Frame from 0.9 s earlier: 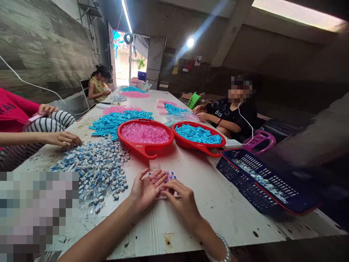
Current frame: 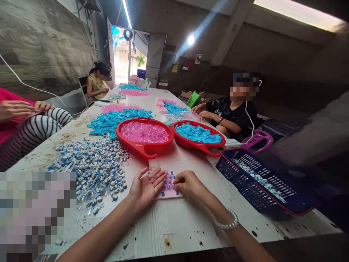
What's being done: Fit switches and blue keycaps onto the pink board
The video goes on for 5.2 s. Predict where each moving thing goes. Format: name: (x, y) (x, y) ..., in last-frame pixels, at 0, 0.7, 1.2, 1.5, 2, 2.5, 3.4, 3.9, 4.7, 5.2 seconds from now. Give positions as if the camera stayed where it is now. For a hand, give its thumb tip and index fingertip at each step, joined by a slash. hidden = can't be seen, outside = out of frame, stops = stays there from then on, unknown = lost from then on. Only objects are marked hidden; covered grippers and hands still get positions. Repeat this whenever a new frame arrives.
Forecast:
left hand: (149, 169)/(160, 168) (149, 169)/(160, 169) (149, 169)/(160, 169) (149, 169)/(160, 169) (149, 170)/(159, 169) (152, 167)/(153, 163) (154, 189)/(156, 192) (141, 194)/(148, 191) (143, 195)/(150, 187) (147, 194)/(156, 187)
right hand: (176, 186)/(172, 185) (177, 183)/(175, 183) (173, 191)/(176, 184) (172, 191)/(175, 181) (174, 188)/(175, 182) (181, 186)/(173, 187) (154, 188)/(155, 183) (147, 248)/(143, 244) (176, 126)/(175, 120) (186, 160)/(181, 157)

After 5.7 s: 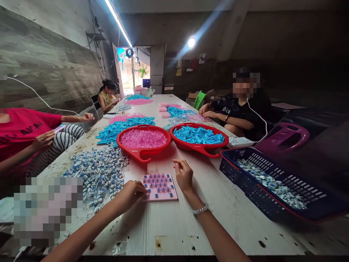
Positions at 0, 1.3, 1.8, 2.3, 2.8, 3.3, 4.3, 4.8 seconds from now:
left hand: (143, 194)/(149, 200) (137, 193)/(141, 189) (143, 196)/(145, 190) unknown
right hand: (177, 163)/(172, 162) (175, 163)/(171, 162) (175, 165)/(170, 164) (171, 163)/(170, 160) (165, 166)/(161, 165) (159, 170)/(157, 171) (200, 137)/(197, 137) (171, 166)/(171, 169)

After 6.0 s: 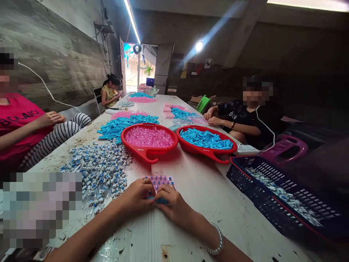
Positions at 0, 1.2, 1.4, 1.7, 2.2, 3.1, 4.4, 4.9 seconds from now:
left hand: (157, 202)/(154, 198) (154, 193)/(155, 178) (155, 193)/(155, 173) (155, 195)/(153, 172) (153, 192)/(156, 174) (156, 190)/(155, 175) (159, 195)/(156, 175) (157, 192)/(156, 175)
right hand: (158, 204)/(155, 202) (160, 196)/(159, 197) (159, 198)/(155, 182) (160, 196)/(153, 180) (159, 198)/(157, 184) (215, 136)/(214, 136) (209, 134)/(209, 132) (215, 146)/(211, 144)

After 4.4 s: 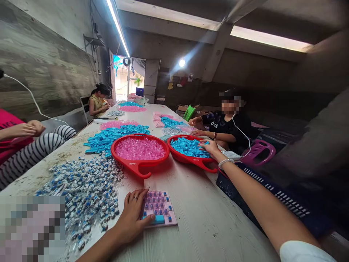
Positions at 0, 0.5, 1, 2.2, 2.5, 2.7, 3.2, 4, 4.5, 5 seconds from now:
pink keyboard board: (157, 208) (158, 209) (157, 210) (154, 215) (155, 210) stops
blue enter keycap: hidden hidden hidden (146, 205) (172, 206) (169, 208) stops
left hand: (153, 214)/(150, 191) (152, 210)/(150, 191) (152, 210)/(149, 191) (147, 205)/(147, 188) (145, 202)/(147, 193) (141, 201)/(145, 192) (140, 203)/(146, 194) (146, 204)/(145, 192) (138, 200)/(142, 191) (139, 202)/(144, 193)
right hand: (198, 144)/(198, 141) (203, 155)/(200, 153) (200, 146)/(201, 148) (146, 208)/(146, 197) (173, 205)/(174, 199) (171, 209)/(170, 202) (170, 209)/(174, 208) (167, 209)/(173, 208) (183, 214)/(170, 212) (167, 159)/(160, 158)

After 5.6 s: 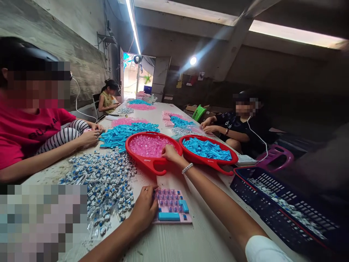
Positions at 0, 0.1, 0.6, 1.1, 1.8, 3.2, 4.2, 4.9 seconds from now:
small clear pink keycap: hidden (164, 153) (191, 191) (197, 205) (197, 212) (181, 192) stops

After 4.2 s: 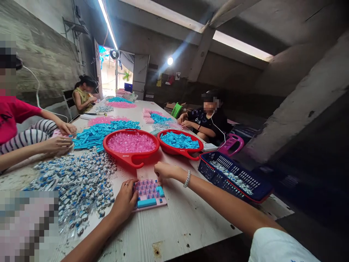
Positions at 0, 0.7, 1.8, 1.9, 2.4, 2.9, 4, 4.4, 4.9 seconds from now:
blue bar keycap: hidden hidden (161, 148) (151, 170) (141, 196) (145, 194) (145, 197) stops
left hand: (136, 191)/(140, 182) (138, 191)/(142, 182) (138, 189)/(140, 180) (141, 191)/(140, 180) (147, 195)/(144, 192) (146, 193)/(142, 194) (141, 192)/(130, 202) stops
right hand: (161, 183)/(159, 179) (168, 144)/(167, 141) (161, 148)/(160, 148) (153, 169)/(149, 168) (147, 198)/(143, 197) (146, 197)/(145, 191) (145, 198)/(143, 196) (145, 198)/(144, 196) (148, 197)/(143, 193)

